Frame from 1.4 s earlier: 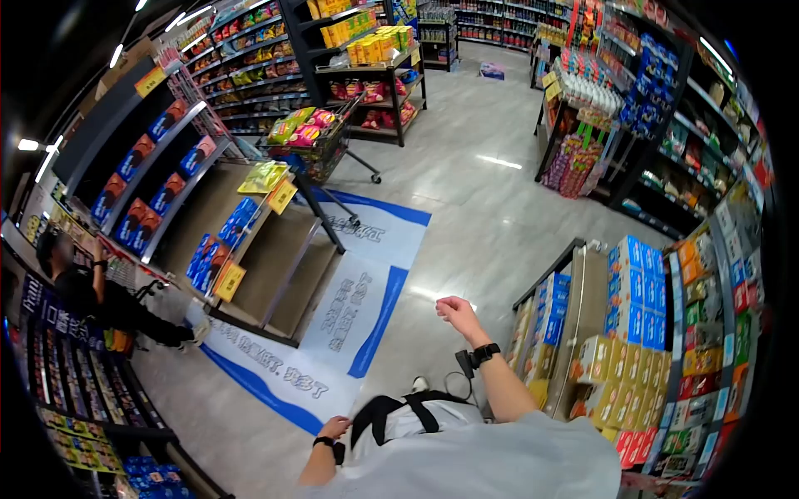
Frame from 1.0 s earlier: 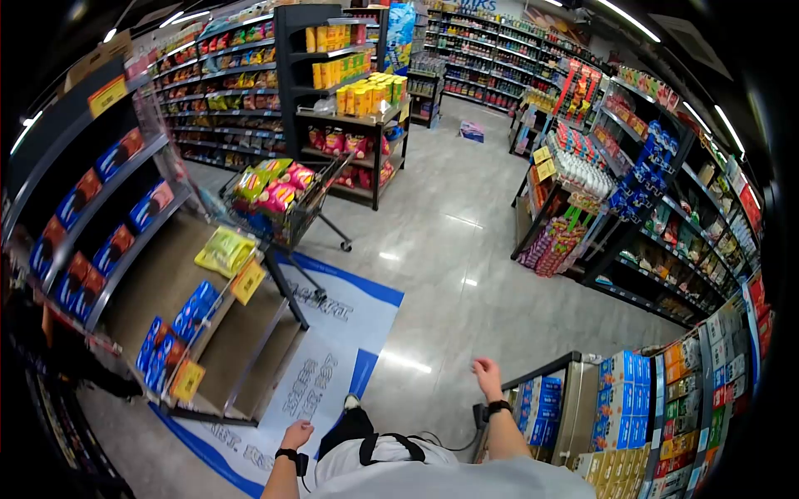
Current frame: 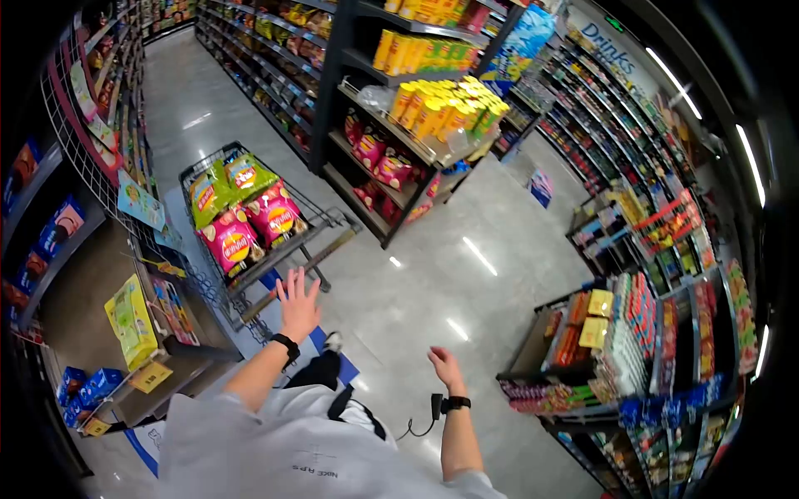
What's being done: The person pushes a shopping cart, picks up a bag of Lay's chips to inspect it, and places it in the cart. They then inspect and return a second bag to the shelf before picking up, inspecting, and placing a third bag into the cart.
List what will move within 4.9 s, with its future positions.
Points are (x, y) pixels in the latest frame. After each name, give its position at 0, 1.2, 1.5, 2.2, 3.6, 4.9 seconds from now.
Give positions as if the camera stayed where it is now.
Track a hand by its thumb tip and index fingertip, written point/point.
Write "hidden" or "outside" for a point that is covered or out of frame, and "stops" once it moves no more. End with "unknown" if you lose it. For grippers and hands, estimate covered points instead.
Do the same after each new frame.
metal shopping cart: (252, 231) (252, 231) (205, 178) (204, 191) (202, 191) (207, 183)
left hand: (318, 305)/(317, 277) (292, 168)/(274, 151) (268, 151)/(253, 146) (257, 134)/(236, 139) (247, 128)/(252, 131) (252, 102)/(256, 112)
right hand: (429, 349)/(431, 344) (356, 113)/(351, 116) (316, 105)/(312, 108) (263, 97)/(259, 105) (198, 98)/(195, 102) (203, 105)/(193, 116)

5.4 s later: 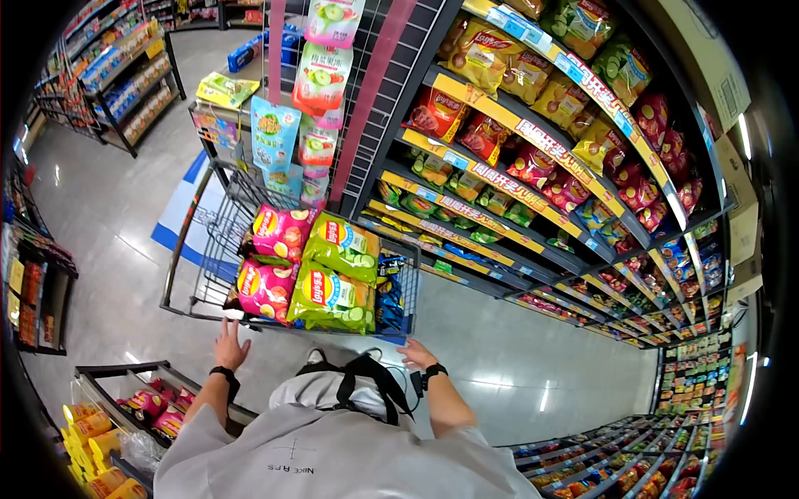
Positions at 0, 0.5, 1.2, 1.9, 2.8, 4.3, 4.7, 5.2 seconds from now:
metal shopping cart: (297, 268) (297, 268) (288, 299) (267, 326) (276, 329) (261, 314) stops
green Lay's chip bag: (342, 246) (342, 246) (342, 246) (342, 246) (342, 246) (342, 246) (249, 274) (263, 264)
left hand: (248, 341)/(234, 317) (239, 333)/(231, 312) (243, 374)/(243, 367) (253, 412)/(256, 402) (301, 413)/(301, 413) (244, 310)/(237, 313) (252, 294)/(246, 297) (239, 279)/(237, 274)
right hand: (395, 346)/(406, 337) (387, 352)/(398, 341) (387, 333)/(387, 335) (346, 321)/(352, 303) (368, 304)/(360, 278) (296, 249)/(292, 242) (276, 247)/(273, 248) (294, 238)/(299, 252)

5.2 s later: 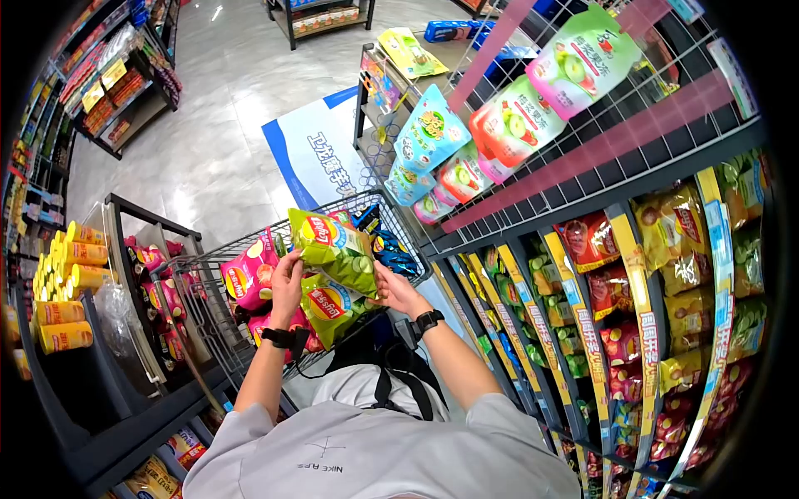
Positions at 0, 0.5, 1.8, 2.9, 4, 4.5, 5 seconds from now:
metal shopping cart: (300, 284) (300, 284) (286, 314) (352, 380) (432, 405) (442, 406) (420, 417)
green Lay's chip bag: (335, 249) (441, 317) (273, 492) outside outside (354, 498) (364, 445)
left hand: (300, 260)/(301, 253) (382, 338)/(384, 326) outside/(255, 476) outside outside (317, 492)/(327, 460) (320, 437)/(334, 407)
right hand: (379, 261)/(374, 276) (471, 318)/(455, 313) (274, 406)/(272, 387) (371, 478)/(381, 461) (485, 466)/(488, 460) (482, 494)/(471, 493) outside

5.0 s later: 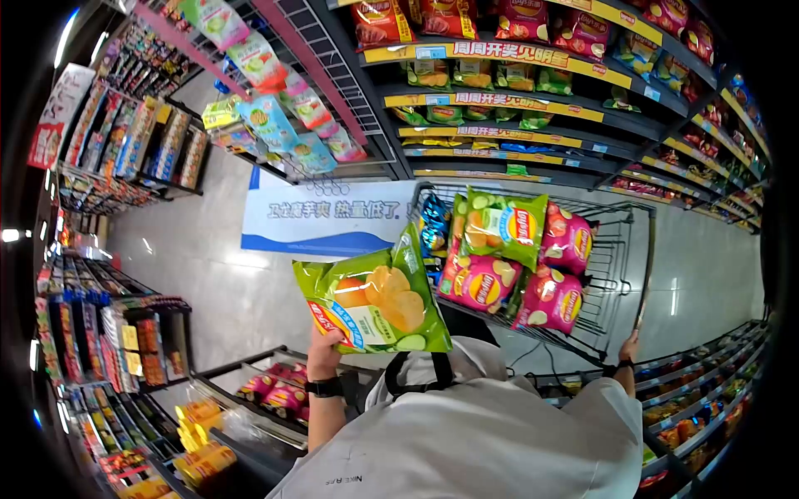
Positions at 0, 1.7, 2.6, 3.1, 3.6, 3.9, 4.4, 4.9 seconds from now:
metal shopping cart: (524, 268) (534, 288) (537, 223) stops
green Lay's chip bag: (371, 302) (354, 211) (404, 102) (355, 66) (323, 85) (341, 89) (349, 86) (345, 69)
left hand: (337, 328)/(338, 300) (316, 220)/(327, 197) (369, 117)/(362, 103) (322, 108)/(345, 91) (305, 102)/(315, 90) (297, 112)/(311, 94) (317, 113)/(319, 96) (328, 118)/(321, 92)
right hand: (635, 325)/(633, 332) (531, 398)/(551, 408) (445, 107)/(444, 101) (374, 110)/(382, 96) (366, 96)/(384, 76) (374, 111)/(384, 102) (371, 110)/(385, 90) (352, 119)/(377, 82)

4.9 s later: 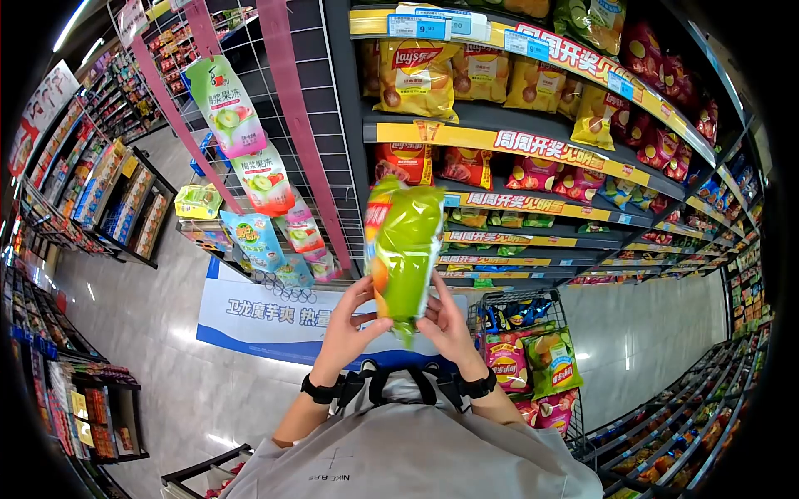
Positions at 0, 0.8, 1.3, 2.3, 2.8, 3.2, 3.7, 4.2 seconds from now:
green Lay's chip bag: (404, 253) (408, 265) (400, 272) (388, 253) (389, 258) (401, 274) (396, 274) (408, 276)
left hand: (392, 318)/(373, 274) (370, 333)/(369, 285) (386, 314)/(363, 276) (390, 311)/(366, 269) (368, 298)/(353, 265) (362, 295)/(366, 279) (374, 307)/(365, 277) (372, 311)/(364, 277)
right hand: (414, 318)/(432, 271) (448, 298)/(441, 274) (431, 310)/(435, 271) (412, 322)/(422, 275) (461, 266)/(457, 252) (442, 278)/(440, 261) (446, 290)/(447, 265) (447, 290)/(447, 272)

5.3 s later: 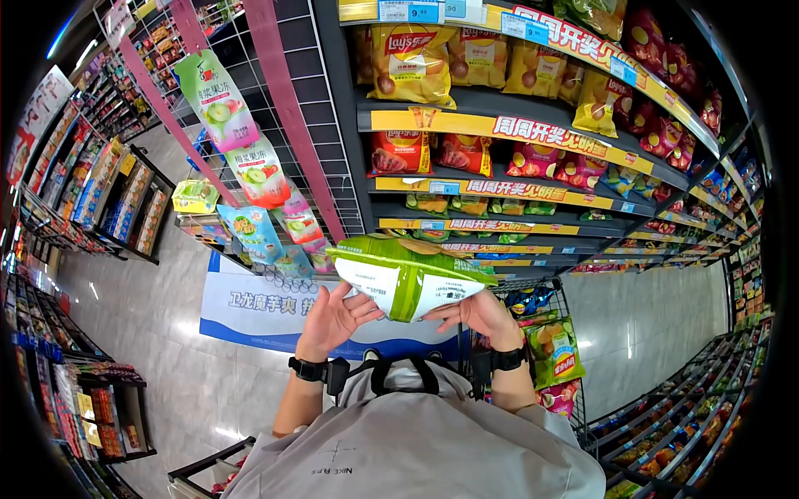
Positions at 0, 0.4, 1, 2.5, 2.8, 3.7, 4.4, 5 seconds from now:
green Lay's chip bag: (411, 274) (409, 264) (432, 82) outside outside hidden hidden hidden
left hand: (317, 282)/(361, 269) (311, 258)/(356, 252) (395, 154)/(341, 81) outside outside (483, 353)/(483, 346) (553, 344)/(552, 327) (538, 345)/(534, 343)
right hand: (467, 271)/(435, 278) (496, 243)/(444, 251) (474, 147)/(502, 90) outside outside (582, 406)/(584, 400) (555, 376)/(560, 380) (573, 362)/(571, 360)

